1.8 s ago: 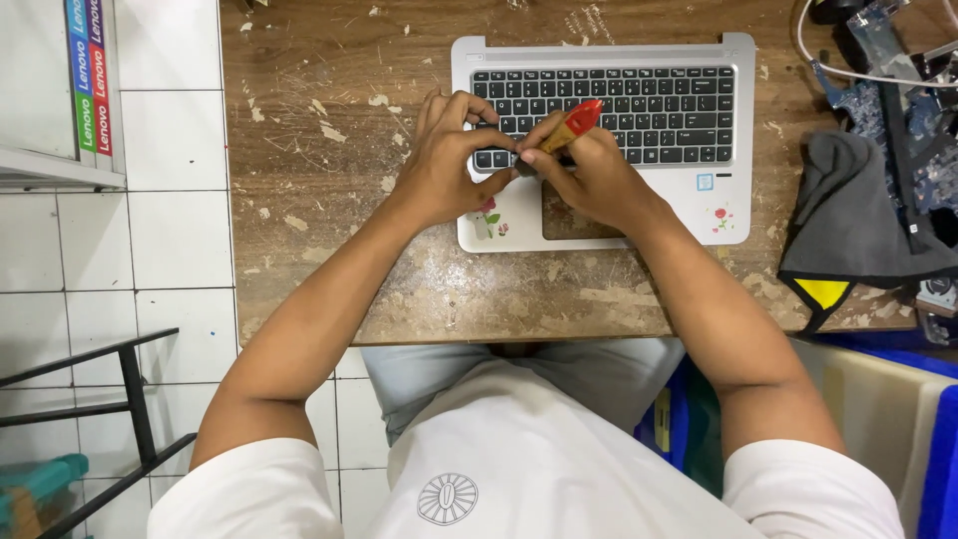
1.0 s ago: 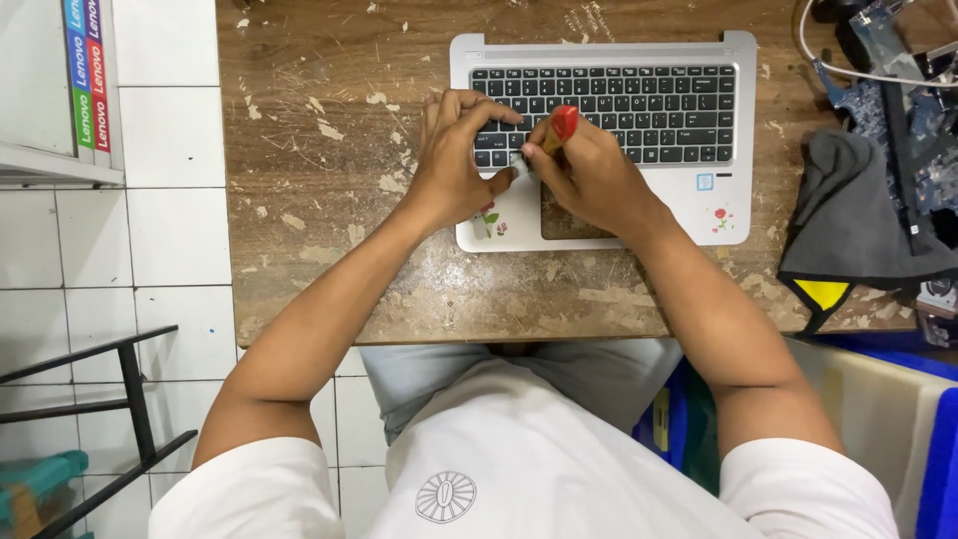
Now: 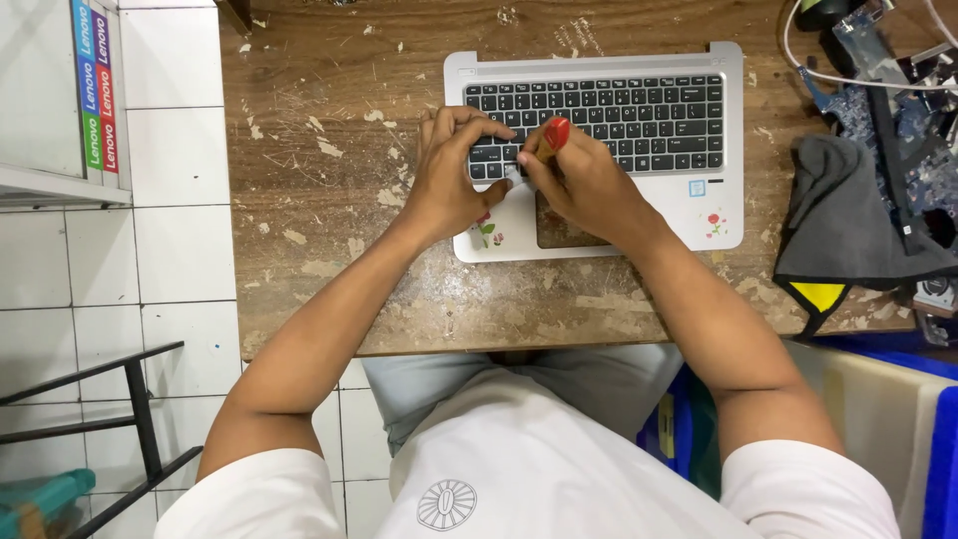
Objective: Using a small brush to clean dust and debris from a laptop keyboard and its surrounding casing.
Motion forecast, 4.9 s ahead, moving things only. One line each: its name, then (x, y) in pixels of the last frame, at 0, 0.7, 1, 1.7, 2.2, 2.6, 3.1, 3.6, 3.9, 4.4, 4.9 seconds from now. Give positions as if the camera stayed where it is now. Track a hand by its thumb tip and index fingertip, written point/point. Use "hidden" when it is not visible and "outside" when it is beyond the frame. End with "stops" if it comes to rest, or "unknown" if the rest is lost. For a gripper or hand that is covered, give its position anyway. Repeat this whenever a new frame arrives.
small wooden brush with red tip: (548, 148) (553, 143) (550, 140) (574, 110) (545, 127) (540, 124) (540, 121) stops
small black keycap: (512, 181) (514, 181) (511, 179) (514, 176) stops
left hand: (503, 188)/(506, 140) (502, 188)/(506, 141) (509, 186)/(510, 138) (516, 190)/(518, 174) (520, 169)/(506, 168) (517, 172)/(510, 153) (511, 175)/(510, 145) (514, 176)/(510, 167) (502, 164)/(506, 154) (492, 153)/(497, 146) (496, 156)/(501, 150)
right hand: (520, 159)/(528, 168) (518, 160)/(522, 162) (522, 163)/(522, 169) (573, 139)/(576, 122) (531, 171)/(533, 147) (518, 174)/(516, 157) (522, 175)/(517, 140) (516, 177)/(517, 153) (519, 177)/(517, 164) (520, 182)/(516, 164) (519, 180)/(513, 172)

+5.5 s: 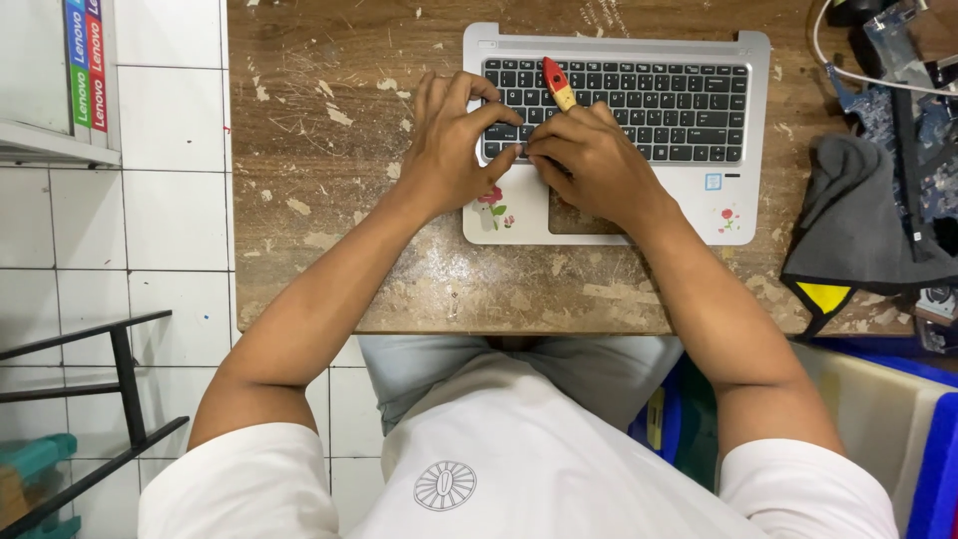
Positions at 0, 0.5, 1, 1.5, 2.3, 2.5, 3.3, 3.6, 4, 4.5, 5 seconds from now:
small wooden brush with red tip: (566, 99) (566, 100) (566, 102) (566, 101) (572, 90) (578, 87) (581, 76) (579, 64) (578, 61) (586, 100) (586, 85)
left hand: (518, 155)/(517, 123) (519, 156)/(515, 120) (519, 153)/(514, 122) (519, 154)/(514, 120) (515, 149)/(518, 118) (512, 147)/(516, 118) (512, 147)/(516, 117) (512, 146)/(514, 119) (511, 145)/(515, 119) (527, 154)/(516, 118) (543, 171)/(543, 139)
right hand: (533, 160)/(528, 154) (529, 161)/(524, 152) (528, 162)/(526, 153) (527, 162)/(526, 153) (527, 149)/(538, 151) (529, 147)/(541, 150) (531, 147)/(538, 157) (527, 150)/(531, 152) (528, 150)/(536, 154) (549, 119)/(556, 120) (554, 168)/(552, 141)

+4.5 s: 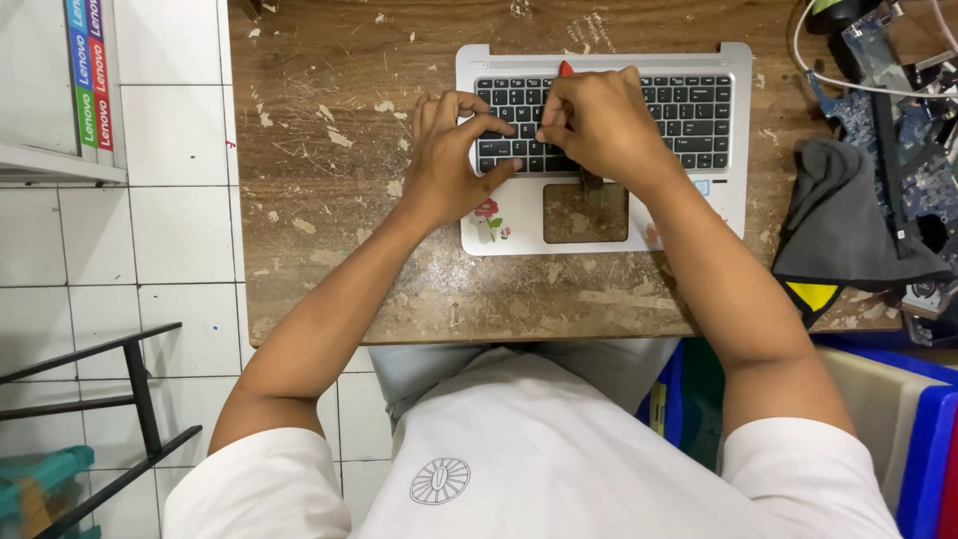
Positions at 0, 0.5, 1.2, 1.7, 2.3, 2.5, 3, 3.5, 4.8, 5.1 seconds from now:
small wooden brush with red tip: (575, 114) (574, 99) (571, 89) (575, 95) (579, 103) (579, 104) (580, 106) (589, 106) (578, 123) (586, 147)
small black keycap: (536, 165) (536, 165) (536, 165) (536, 165) (536, 165) (536, 165) (529, 151) (528, 158) (515, 132) (515, 131)
left hand: (520, 167)/(508, 133) (536, 182)/(535, 152) (540, 179)/(523, 155) (528, 173)/(524, 161) (530, 164)/(526, 157) (534, 164)/(529, 159) (528, 165)/(522, 163) (520, 168)/(515, 166) (522, 147)/(519, 127) (519, 145)/(521, 125)
right hand: (540, 133)/(546, 133) (546, 180)/(544, 154) (543, 174)/(545, 152) (539, 167)/(548, 159) (543, 157)/(553, 158) (541, 159)/(557, 163) (530, 166)/(542, 166) (540, 154)/(548, 166) (590, 157)/(584, 144) (562, 155)/(564, 144)

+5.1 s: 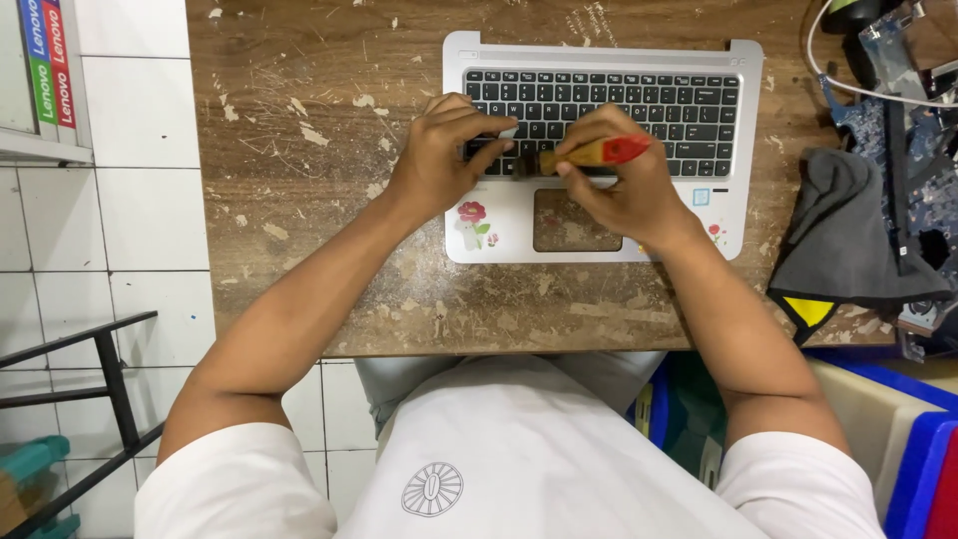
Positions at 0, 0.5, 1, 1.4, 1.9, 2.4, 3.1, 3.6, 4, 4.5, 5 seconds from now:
small black keycap: (507, 132) (505, 133) (507, 133) (509, 134) (508, 135) (509, 134) (509, 135) (512, 140) (516, 151) (515, 158) (521, 164)
left hand: (511, 146)/(514, 126) (510, 147)/(512, 128) (514, 148)/(515, 130) (505, 148)/(513, 129) (502, 146)/(512, 130) (502, 147)/(512, 130) (503, 150)/(511, 131) (504, 151)/(512, 132) (506, 165)/(509, 145) (516, 175)/(516, 155) (522, 179)/(519, 157)
right hand: (558, 162)/(560, 150) (549, 165)/(560, 163) (547, 160)/(554, 158) (550, 153)/(560, 161) (546, 154)/(561, 162) (542, 153)/(553, 160) (539, 157)/(553, 166) (542, 154)/(558, 165) (566, 141)/(574, 145) (550, 145)/(565, 139) (556, 151)/(578, 147)

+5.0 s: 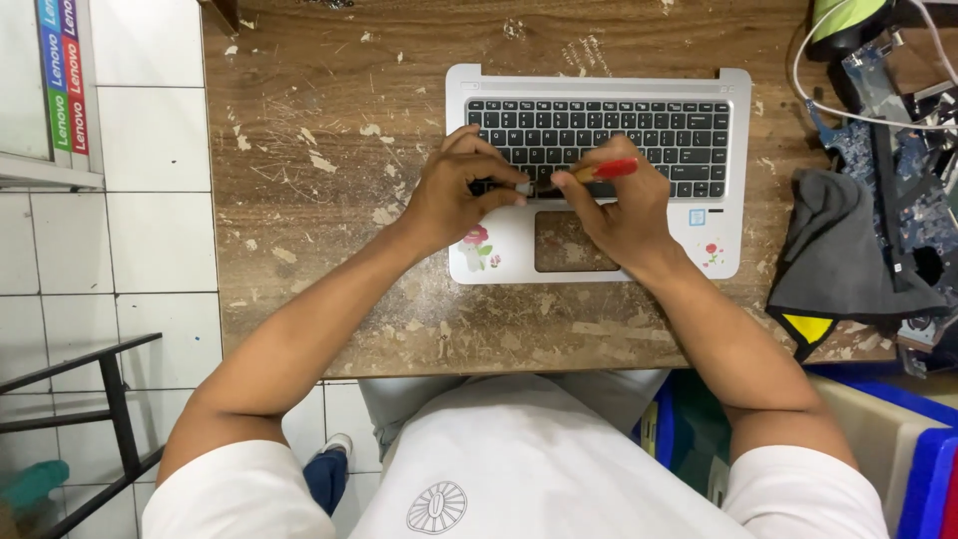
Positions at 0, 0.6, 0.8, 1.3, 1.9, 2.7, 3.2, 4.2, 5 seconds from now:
small wooden brush with red tip: (585, 174) (593, 183) (579, 193) (580, 203) (601, 201) (573, 212) (576, 213) (571, 216) (562, 210)
left hand: (523, 203)/(521, 182) (534, 207)/(533, 188) (531, 204)/(531, 183) (518, 211)/(524, 159) (519, 205)/(532, 163) (528, 214)/(519, 195) stops
right hand: (557, 176)/(577, 172) (555, 192)/(576, 187) (551, 196)/(571, 187) (553, 200)/(575, 194) (569, 196)/(589, 190) (539, 213)/(553, 203) (542, 214)/(556, 204) (536, 216)/(547, 208) (536, 206)/(543, 203)

